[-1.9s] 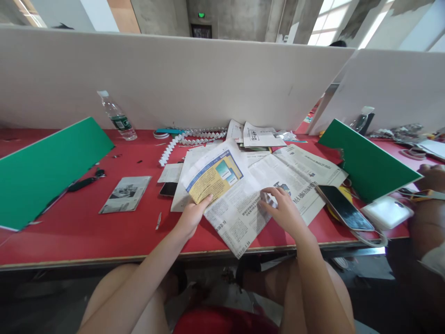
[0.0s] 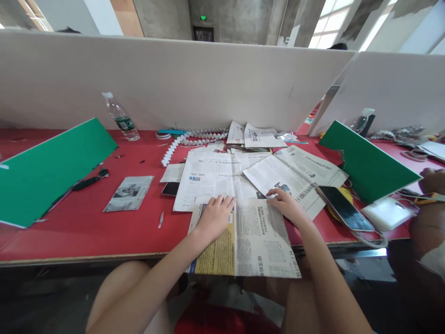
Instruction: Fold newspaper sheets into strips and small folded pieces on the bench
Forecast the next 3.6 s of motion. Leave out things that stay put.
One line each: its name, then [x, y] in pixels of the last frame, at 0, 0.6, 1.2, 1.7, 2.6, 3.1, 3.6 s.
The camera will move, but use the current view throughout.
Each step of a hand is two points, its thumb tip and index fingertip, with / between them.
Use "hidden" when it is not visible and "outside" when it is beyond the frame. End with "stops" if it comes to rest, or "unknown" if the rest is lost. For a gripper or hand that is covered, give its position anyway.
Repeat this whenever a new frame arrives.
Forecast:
right hand: [269, 200]/[267, 197] [269, 203]/[271, 201] [269, 204]/[273, 204] [272, 203]/[276, 199] [274, 208]/[278, 202] stops

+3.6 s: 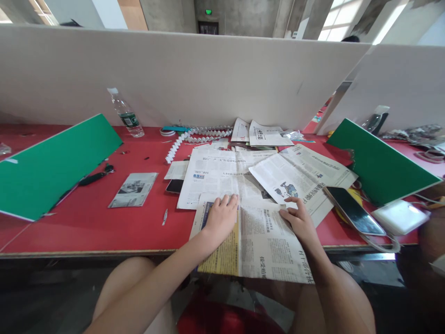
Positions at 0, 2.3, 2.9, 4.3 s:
folded newspaper sheet with yellow advert: [245, 238] [245, 218] stops
left hand: [227, 210]/[239, 197] [237, 215]/[239, 200] stops

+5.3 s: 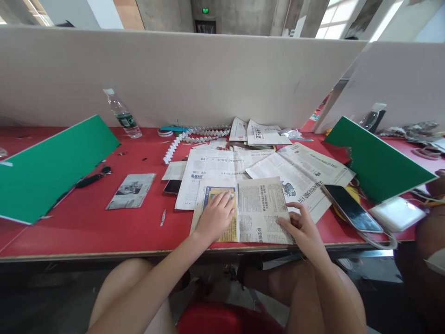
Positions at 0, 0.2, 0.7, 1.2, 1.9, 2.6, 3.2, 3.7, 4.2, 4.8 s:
folded newspaper sheet with yellow advert: [241, 211] [240, 205] [242, 206] [253, 210] [255, 198] [218, 210] stops
left hand: [235, 209]/[236, 199] [235, 212]/[236, 205] [238, 221]/[237, 203] [237, 221]/[236, 204] [236, 216]/[229, 205] [197, 198]/[198, 192] [205, 204]/[204, 192] [206, 206]/[206, 193] stops
right hand: [279, 217]/[286, 207] [278, 213]/[286, 204] [279, 214]/[287, 205] [282, 216]/[291, 208] [287, 191]/[298, 183] [235, 209]/[235, 198] [233, 212]/[232, 201] [239, 206]/[241, 200] [236, 207]/[237, 202] [232, 203]/[236, 210]

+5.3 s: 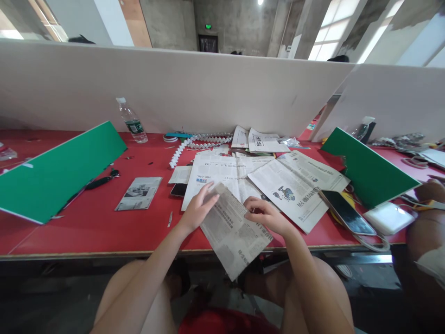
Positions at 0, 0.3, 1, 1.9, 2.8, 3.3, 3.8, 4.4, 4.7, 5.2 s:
folded newspaper sheet with yellow advert: [233, 229] [233, 216] [236, 192] [237, 192] [237, 197] [246, 208] [247, 185] [245, 179] stops
left hand: [217, 196]/[216, 183] [214, 191]/[216, 190] [212, 188]/[215, 183] [209, 189]/[212, 187] [215, 191]/[215, 194] [234, 201]/[239, 204] [235, 178]/[232, 179] [241, 182]/[240, 182] [240, 176]/[239, 176] [238, 173]/[237, 175]
right hand: [246, 214]/[251, 219] [272, 193]/[255, 200] [259, 194]/[253, 188] [263, 194]/[256, 191] [265, 195]/[264, 200] [262, 192]/[269, 199] [264, 174]/[269, 179] [237, 179]/[240, 185] [235, 175]/[241, 181] [237, 180]/[238, 183]

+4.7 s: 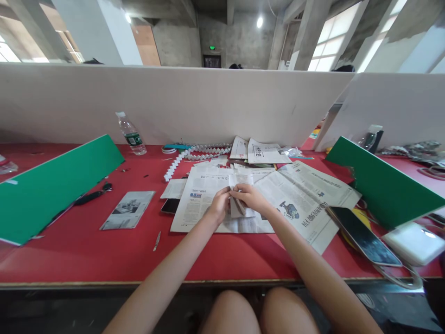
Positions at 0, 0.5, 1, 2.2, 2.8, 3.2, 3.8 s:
folded newspaper sheet with yellow advert: [241, 195] [242, 192] [237, 189] [237, 194] [239, 185] [236, 182] [232, 177]
left hand: [237, 191]/[236, 191] [234, 189]/[234, 191] [228, 185]/[234, 182] [233, 191]/[235, 190] [232, 188]/[239, 191] [229, 185]/[233, 191] [227, 182]/[234, 184]
right hand: [231, 191]/[237, 198] [233, 196]/[234, 199] [248, 181]/[244, 178] [249, 186]/[250, 193] [251, 183]/[248, 188] [244, 188]/[248, 196] [247, 186]/[246, 189]

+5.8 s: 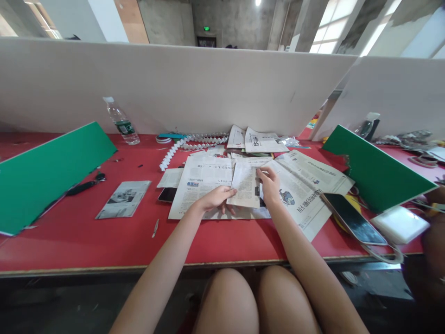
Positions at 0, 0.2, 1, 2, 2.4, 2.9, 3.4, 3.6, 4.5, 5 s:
folded newspaper sheet with yellow advert: [245, 185] [244, 185] [242, 206] [248, 199] [243, 200] [229, 183] [234, 180] stops
left hand: [241, 191]/[239, 199] [240, 191]/[238, 198] [226, 178]/[231, 178] [224, 181]/[224, 185] [236, 186]/[237, 188] [217, 172]/[219, 173] [219, 174]/[219, 168] [218, 174]/[219, 169] [220, 179]/[219, 168] [222, 180]/[218, 167]
right hand: [258, 169]/[257, 170] [258, 168]/[256, 170] [246, 193]/[245, 195] [252, 185]/[249, 187] [245, 187]/[240, 188] [262, 177]/[258, 179] [250, 176]/[248, 172] [249, 178]/[249, 165] [254, 178]/[252, 172] [251, 183]/[248, 176]

